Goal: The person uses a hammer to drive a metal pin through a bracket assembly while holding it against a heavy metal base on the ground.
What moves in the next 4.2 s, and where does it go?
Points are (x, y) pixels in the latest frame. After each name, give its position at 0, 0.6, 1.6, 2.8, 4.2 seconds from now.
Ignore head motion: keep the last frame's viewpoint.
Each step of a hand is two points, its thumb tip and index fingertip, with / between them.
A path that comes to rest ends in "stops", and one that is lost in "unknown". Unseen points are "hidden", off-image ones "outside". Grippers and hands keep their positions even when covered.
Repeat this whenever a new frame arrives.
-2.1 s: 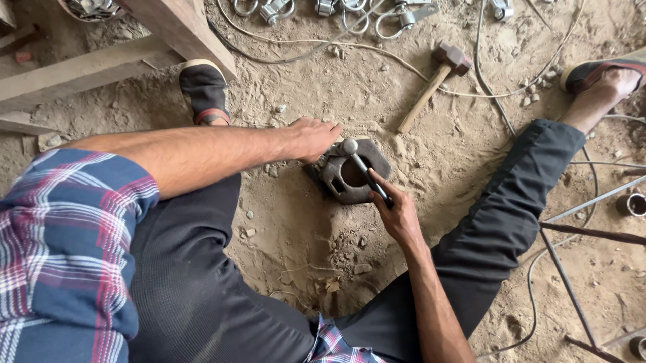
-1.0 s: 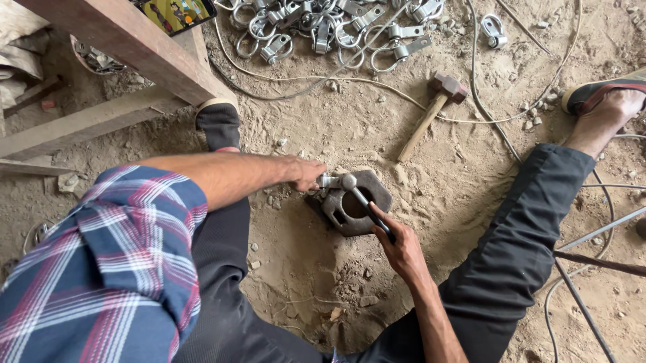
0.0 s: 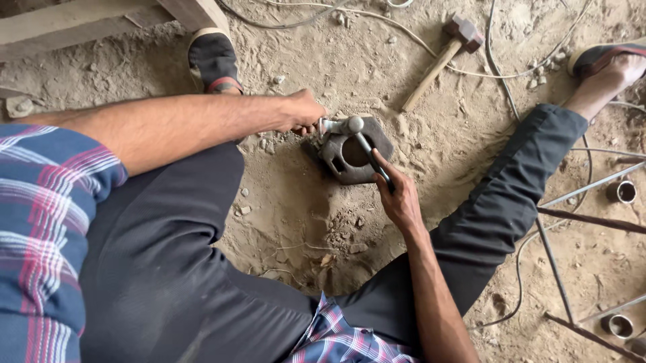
ball-peen hammer with dark handle: (369, 152) (370, 144) (364, 148) (373, 157) (353, 160)
silver metal bracket with ring: (326, 126) (325, 117) stops
left hand: (317, 118)/(316, 122) (317, 101)/(313, 102) (317, 104)/(317, 115) stops
right hand: (373, 175)/(375, 149) (376, 171)/(379, 147) (372, 179)/(374, 152) (372, 186)/(379, 155) (363, 185)/(363, 160)

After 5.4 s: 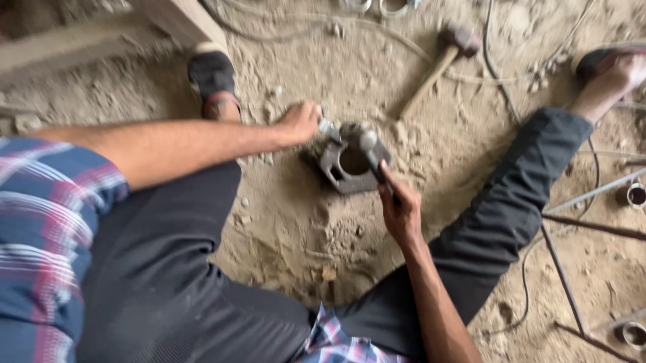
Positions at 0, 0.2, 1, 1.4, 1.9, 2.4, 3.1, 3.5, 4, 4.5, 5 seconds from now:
ball-peen hammer with dark handle: (378, 165) (367, 167) (360, 169) (350, 175) (361, 169) stops
left hand: (318, 114)/(317, 121) (318, 110)/(319, 124) (322, 107)/(320, 116) (320, 118)/(324, 108) (320, 115)/(325, 107) (326, 122)/(325, 117) (326, 123)/(324, 129) stops
right hand: (382, 188)/(383, 168) (377, 188)/(377, 168) (369, 189)/(368, 168) (363, 195)/(361, 173) (370, 190)/(371, 169) stops

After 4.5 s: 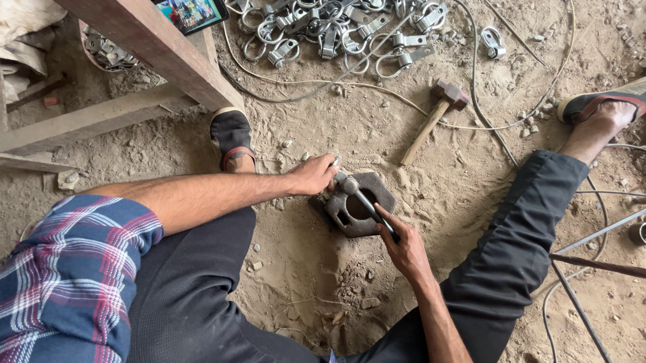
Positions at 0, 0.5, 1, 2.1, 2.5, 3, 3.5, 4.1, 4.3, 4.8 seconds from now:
left hand: (335, 167)/(333, 172) (335, 167)/(333, 172) (335, 167)/(333, 172) (334, 173)/(333, 173) (334, 173)/(333, 173) (333, 165)/(333, 167) (329, 159)/(331, 161) (328, 155)/(329, 157) stops

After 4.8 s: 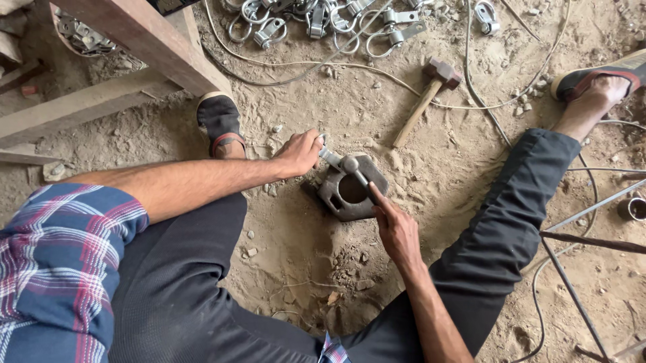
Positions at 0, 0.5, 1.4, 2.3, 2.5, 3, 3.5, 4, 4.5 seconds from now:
ball-peen hammer with dark handle: (364, 184) (369, 182) (359, 192) (391, 177) (378, 181) stops
silver metal bracket with ring: (325, 153) (327, 152) (329, 149) (343, 175) (344, 176) (344, 178) (336, 183) (332, 161) (335, 159)
left hand: (317, 140)/(319, 144) (317, 138)/(317, 145) (319, 136)/(322, 133) (332, 182)/(329, 187) (330, 179)/(334, 187) (337, 188)/(317, 186) (311, 189)/(311, 190) (323, 148)/(326, 141) (325, 142)/(323, 146)
right hand: (376, 209)/(375, 187) (379, 208)/(377, 184) (373, 214)/(369, 191) (397, 200)/(400, 176) (388, 203)/(389, 179) (385, 205)/(385, 180) (385, 207)/(385, 183) (382, 210)/(382, 186) (383, 210)/(382, 188)

